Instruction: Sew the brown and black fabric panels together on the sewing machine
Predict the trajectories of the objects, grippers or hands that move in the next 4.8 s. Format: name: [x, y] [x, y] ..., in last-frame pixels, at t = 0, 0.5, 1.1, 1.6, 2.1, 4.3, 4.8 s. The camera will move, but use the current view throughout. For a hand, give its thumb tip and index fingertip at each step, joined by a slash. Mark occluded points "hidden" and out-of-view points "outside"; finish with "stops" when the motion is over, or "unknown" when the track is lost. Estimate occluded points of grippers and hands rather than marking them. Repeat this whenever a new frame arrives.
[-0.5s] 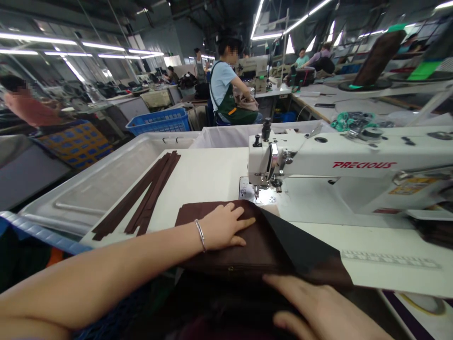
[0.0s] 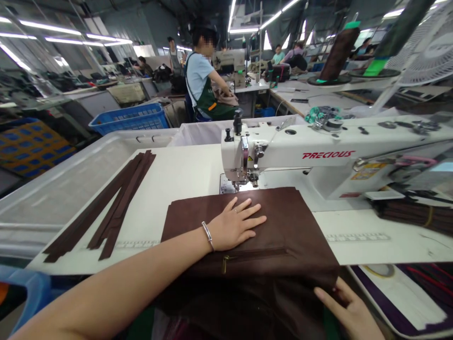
brown and black fabric piece with zipper: [248, 247] [238, 253] [234, 248] [241, 251] [240, 250] hidden [268, 227]
brown fabric strip: hidden hidden hidden hidden hidden [139, 189] [222, 262]
left hand: [254, 232]/[266, 220] [262, 212]/[269, 210] [255, 206]/[248, 220] [261, 199]/[269, 190] [250, 201]/[251, 186] [142, 198]/[136, 209] [174, 236]/[192, 220]
right hand: [322, 287]/[316, 269] [298, 331]/[268, 279] [273, 218]/[271, 208] [291, 197]/[278, 186] [256, 235]/[249, 214] unknown

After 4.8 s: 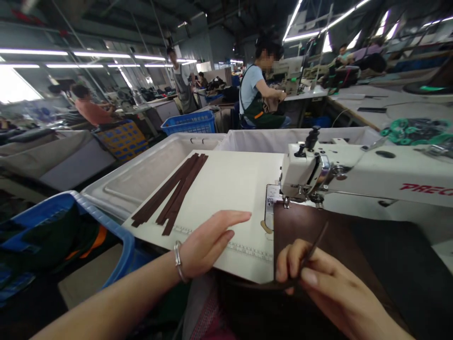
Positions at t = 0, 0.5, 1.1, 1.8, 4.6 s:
brown and black fabric piece with zipper: [354, 264] [356, 271] [359, 265] [346, 256] [394, 334]
brown fabric strip: [287, 283] [275, 272] [267, 264] [280, 260] outside
left hand: [234, 238]/[253, 227] [272, 276]/[295, 268] [278, 233]/[290, 225] [281, 233]/[289, 222] outside
right hand: [301, 271]/[292, 279] [280, 255]/[273, 255] [293, 248]/[291, 215] [294, 248]/[291, 216] unknown

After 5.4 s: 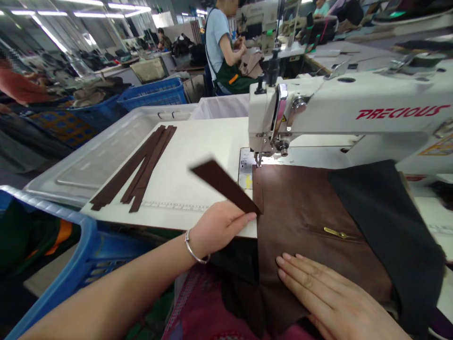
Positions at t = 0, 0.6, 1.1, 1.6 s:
brown and black fabric piece with zipper: [336, 241] [330, 234] [325, 216] [320, 204]
brown fabric strip: [256, 210] [259, 245] [259, 229] [263, 216]
left hand: [254, 219]/[257, 221] [257, 240]/[268, 225] [256, 229]/[266, 216] [258, 204]/[266, 195]
right hand: [314, 303]/[282, 281] [304, 297]/[280, 280] unknown

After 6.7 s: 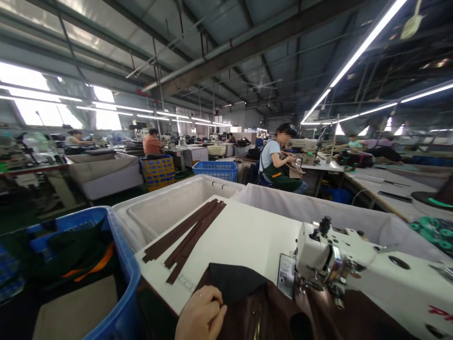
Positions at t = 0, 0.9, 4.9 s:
brown and black fabric piece with zipper: [290, 312] outside outside
left hand: [223, 306]/[219, 322] [221, 304]/[218, 316] [266, 328]/[258, 309]
right hand: [291, 298]/[284, 288] outside outside

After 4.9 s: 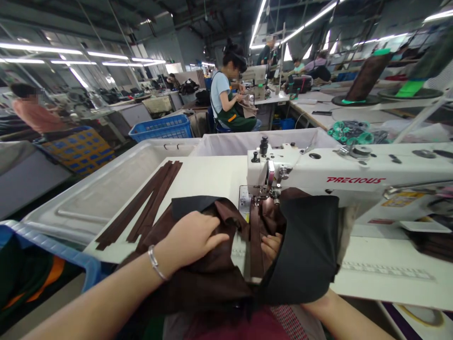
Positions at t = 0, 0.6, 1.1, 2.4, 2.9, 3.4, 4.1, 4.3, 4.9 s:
brown and black fabric piece with zipper: [244, 250] [255, 255] [257, 250] [249, 234] [252, 237] [253, 242] [258, 249] stops
brown fabric strip: [256, 241] [261, 242] [259, 234] [256, 234] [256, 230] [257, 229] [259, 226] [259, 227] [259, 245]
left hand: [227, 242]/[221, 233] [254, 245]/[258, 234] [256, 226]/[256, 229] [212, 252]/[239, 231] [255, 264]/[261, 239] [253, 237]/[252, 242] [255, 231]/[244, 244] [256, 231]/[245, 243] [254, 252]/[259, 245]
right hand: [267, 252]/[258, 242] [275, 257]/[270, 258] [269, 254]/[257, 245] [264, 250]/[255, 238] [263, 253]/[256, 238] [274, 253]/[259, 245] [276, 257]/[262, 250] [276, 256]/[262, 250] [271, 256]/[262, 244]

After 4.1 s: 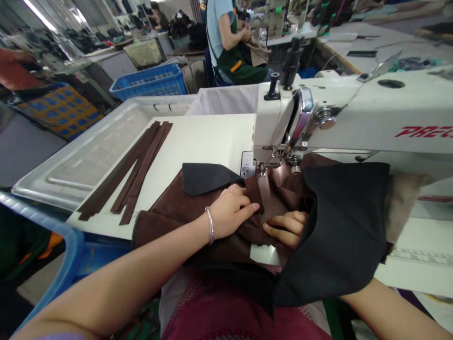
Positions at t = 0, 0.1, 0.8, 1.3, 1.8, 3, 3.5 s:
brown and black fabric piece with zipper: [262, 227] [262, 228] [263, 226] [263, 217] [259, 200] [253, 204] [252, 205]
brown fabric strip: [265, 200] [264, 202] [262, 222] [261, 209] [261, 200] [260, 192] [258, 189]
left hand: [259, 207]/[244, 220] [260, 206]/[246, 220] [256, 230]/[263, 222] [256, 215]/[261, 208] [256, 202]/[261, 194] [258, 199]/[260, 194] [258, 198]/[260, 195]
right hand: [284, 238]/[266, 229] [283, 237]/[267, 228] [277, 235]/[267, 221] [277, 217]/[265, 205] unknown

